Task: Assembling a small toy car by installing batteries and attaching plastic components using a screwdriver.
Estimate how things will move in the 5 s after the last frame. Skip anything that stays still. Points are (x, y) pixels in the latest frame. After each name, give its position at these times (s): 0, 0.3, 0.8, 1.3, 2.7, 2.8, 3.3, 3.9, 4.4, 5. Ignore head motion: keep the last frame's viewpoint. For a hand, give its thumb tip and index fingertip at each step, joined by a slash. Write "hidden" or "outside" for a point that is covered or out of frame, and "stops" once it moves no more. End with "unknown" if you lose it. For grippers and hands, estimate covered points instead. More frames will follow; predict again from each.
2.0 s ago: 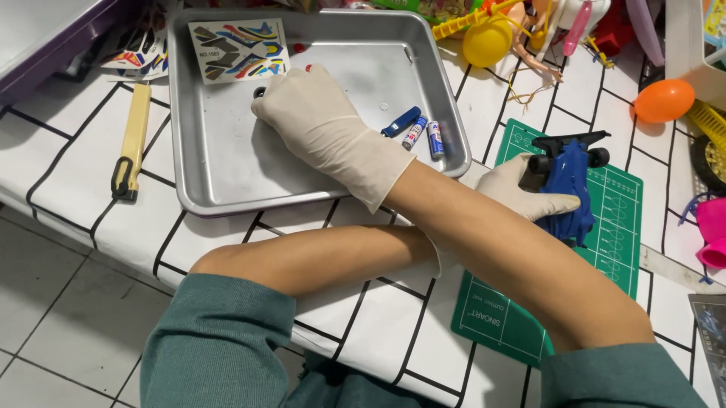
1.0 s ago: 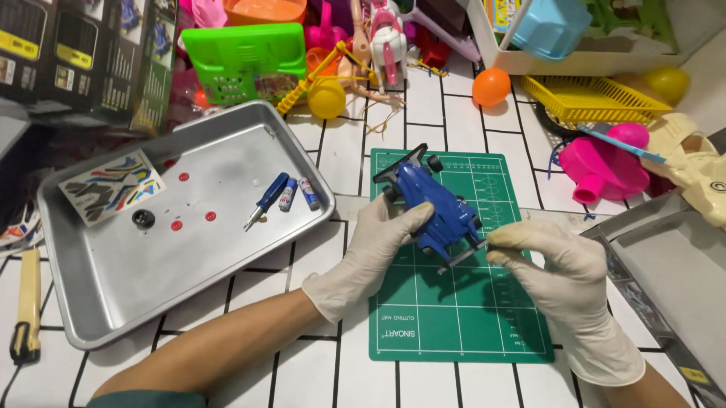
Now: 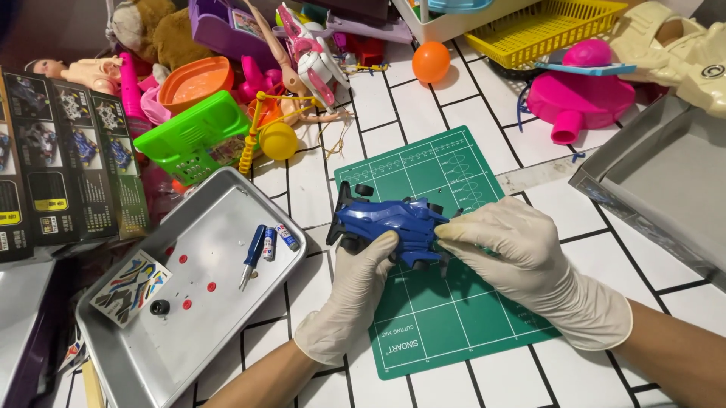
blue toy car: (389, 227) (387, 226) (387, 227) (389, 227) (382, 224) (382, 224) (383, 223) (385, 223) (383, 221) (405, 228)
right hand: (438, 231)/(440, 235) (436, 232)/(439, 234) (438, 237)/(442, 242) (438, 233)/(439, 236) (429, 229)/(448, 187) (427, 227)/(434, 196) (425, 221)/(433, 203) (424, 222)/(431, 209) (422, 231)/(432, 209) (448, 211)/(446, 175)

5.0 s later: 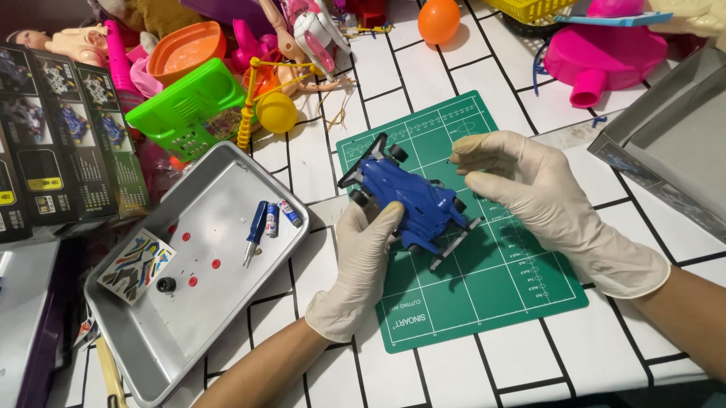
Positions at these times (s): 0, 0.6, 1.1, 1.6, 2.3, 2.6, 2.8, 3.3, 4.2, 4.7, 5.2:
blue toy car: (411, 202) (434, 179) (447, 178) (448, 178) (439, 179) stops
small red roller: (193, 281) (193, 281) (193, 281) (193, 281) (193, 281) (193, 281) (193, 281) (261, 265) (418, 228) (421, 236) (423, 237)
left hand: (410, 195)/(395, 176) (386, 186)/(404, 176) (341, 173)/(337, 150) (189, 202)/(199, 193) (145, 277)/(147, 267) (167, 287)/(160, 269) (178, 291)/(176, 280) (189, 291)/(187, 280) (410, 232)/(406, 232) (413, 238)/(411, 238) (417, 246)/(417, 226)
right hand: (457, 183)/(456, 144) (454, 199)/(449, 162) (456, 196)/(452, 166) (455, 196)/(446, 168) (441, 207)/(428, 182) (448, 202)/(434, 179) (444, 205)/(429, 183) (452, 194)/(438, 173) (434, 240)/(423, 219) (416, 240)/(406, 229) (419, 234)/(413, 227)

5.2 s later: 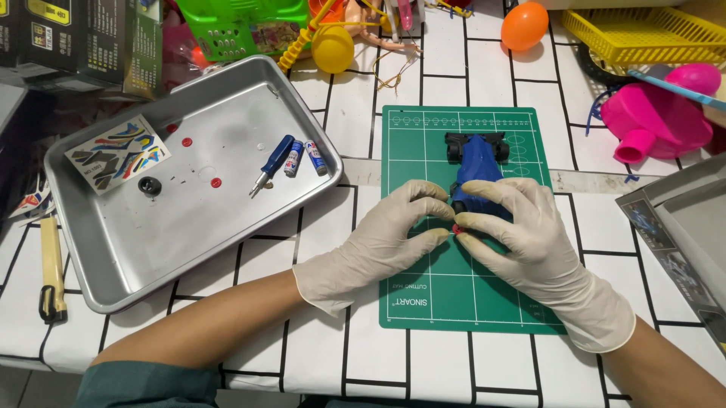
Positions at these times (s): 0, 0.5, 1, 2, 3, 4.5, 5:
small red roller: (216, 182) (216, 182) (216, 182) hidden (444, 248) (520, 231) (518, 232)
left hand: (448, 236)/(453, 216) (451, 245)/(450, 227) (450, 239)/(451, 225) (219, 184)/(206, 171) (439, 246)/(440, 224) (434, 254)/(448, 212) (434, 254)/(449, 215)
right hand: (458, 225)/(460, 216) (456, 226)/(457, 220) (451, 229)/(457, 219) (484, 212)/(490, 201) (460, 248)/(467, 224) (528, 242)/(519, 226) (524, 244)/(520, 227)

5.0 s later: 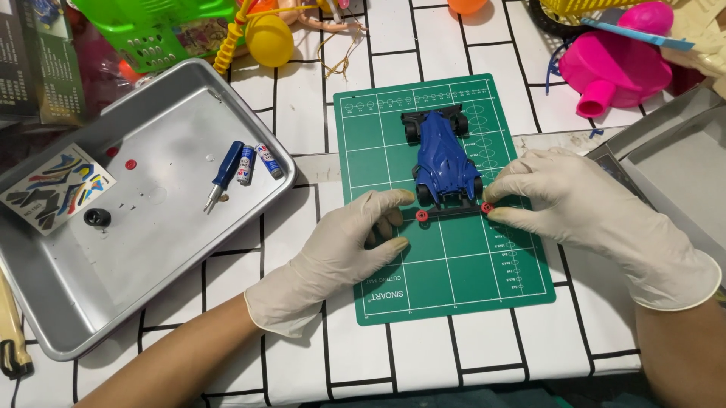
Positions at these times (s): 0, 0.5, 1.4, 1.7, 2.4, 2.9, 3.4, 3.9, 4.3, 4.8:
small red roller: (130, 164) (130, 164) hidden hidden (369, 200) (415, 237) (419, 239) (468, 102) (463, 105) (462, 106)
left hand: (403, 243)/(413, 201) (394, 224)/(389, 213) (124, 182)/(140, 167) (124, 174)/(141, 175) (368, 203)/(369, 190) (410, 239)/(410, 220) (413, 240)/(416, 217) (425, 267)/(430, 194) (430, 267)/(433, 195) (431, 266)/(434, 196)
right hand: (494, 219)/(488, 202) (500, 219)/(503, 198) (500, 190)/(500, 167) (501, 192)/(497, 171) (458, 212)/(457, 198) (421, 245)/(424, 227) (417, 239)/(416, 226) (470, 109)/(467, 93) (465, 113)/(461, 98) (464, 113)/(462, 100)

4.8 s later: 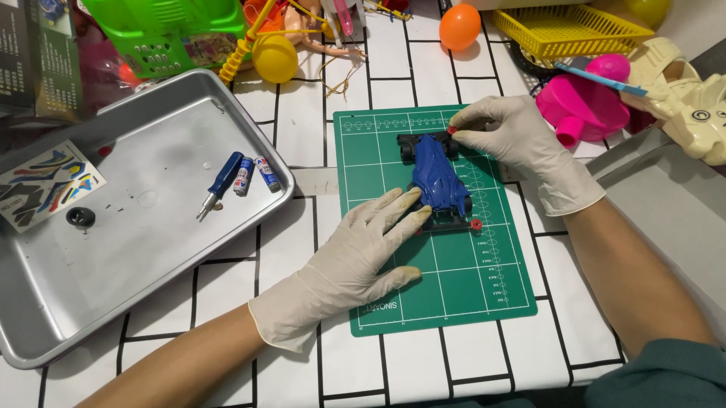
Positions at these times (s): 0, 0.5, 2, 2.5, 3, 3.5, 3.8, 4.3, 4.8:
small red roller: (104, 151) (104, 151) (104, 151) (137, 145) (170, 140) (203, 134) (366, 199) (376, 205) (405, 129)
left hand: (422, 275)/(427, 209) (423, 274)/(428, 209) (391, 202)/(381, 169) (81, 185)/(100, 171) (105, 169)/(128, 147) (206, 138)/(199, 109) (365, 200)/(359, 169) (375, 204)/(372, 176) (391, 234)/(397, 181)
right hand: (453, 136)/(451, 124) (454, 138)/(450, 122) (459, 109)/(456, 101) (459, 115)/(452, 103) (465, 109)/(460, 101) (446, 122)/(442, 113) (390, 198)/(384, 174) (379, 209)/(371, 190) (412, 136)/(403, 121)

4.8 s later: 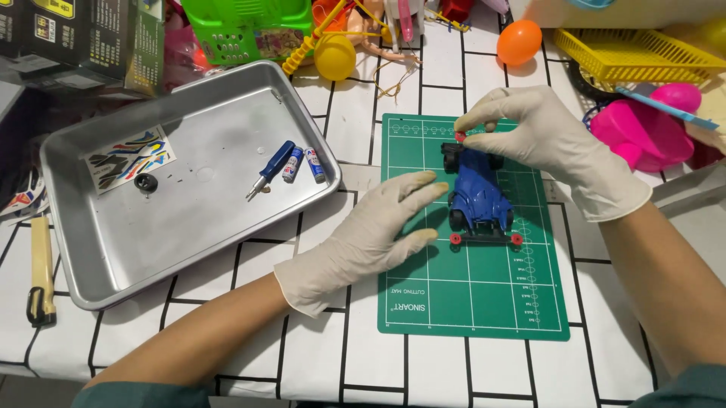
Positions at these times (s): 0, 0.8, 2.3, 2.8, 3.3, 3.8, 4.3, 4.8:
small red roller: (461, 136) (439, 143) stops
left hand: (435, 236)/(445, 186) (442, 271)/(462, 211) (444, 271)/(459, 208) (443, 271)/(459, 209) (441, 272)/(458, 206) (443, 268)/(459, 205) (408, 192)/(378, 216) (168, 190)/(177, 180)
right hand: (464, 145)/(457, 129) (446, 148)/(438, 141) (452, 145)/(444, 142) (456, 144)/(449, 139) (480, 136)/(478, 131) (521, 187)/(533, 181) (548, 206)/(540, 191) (547, 202)/(544, 186)

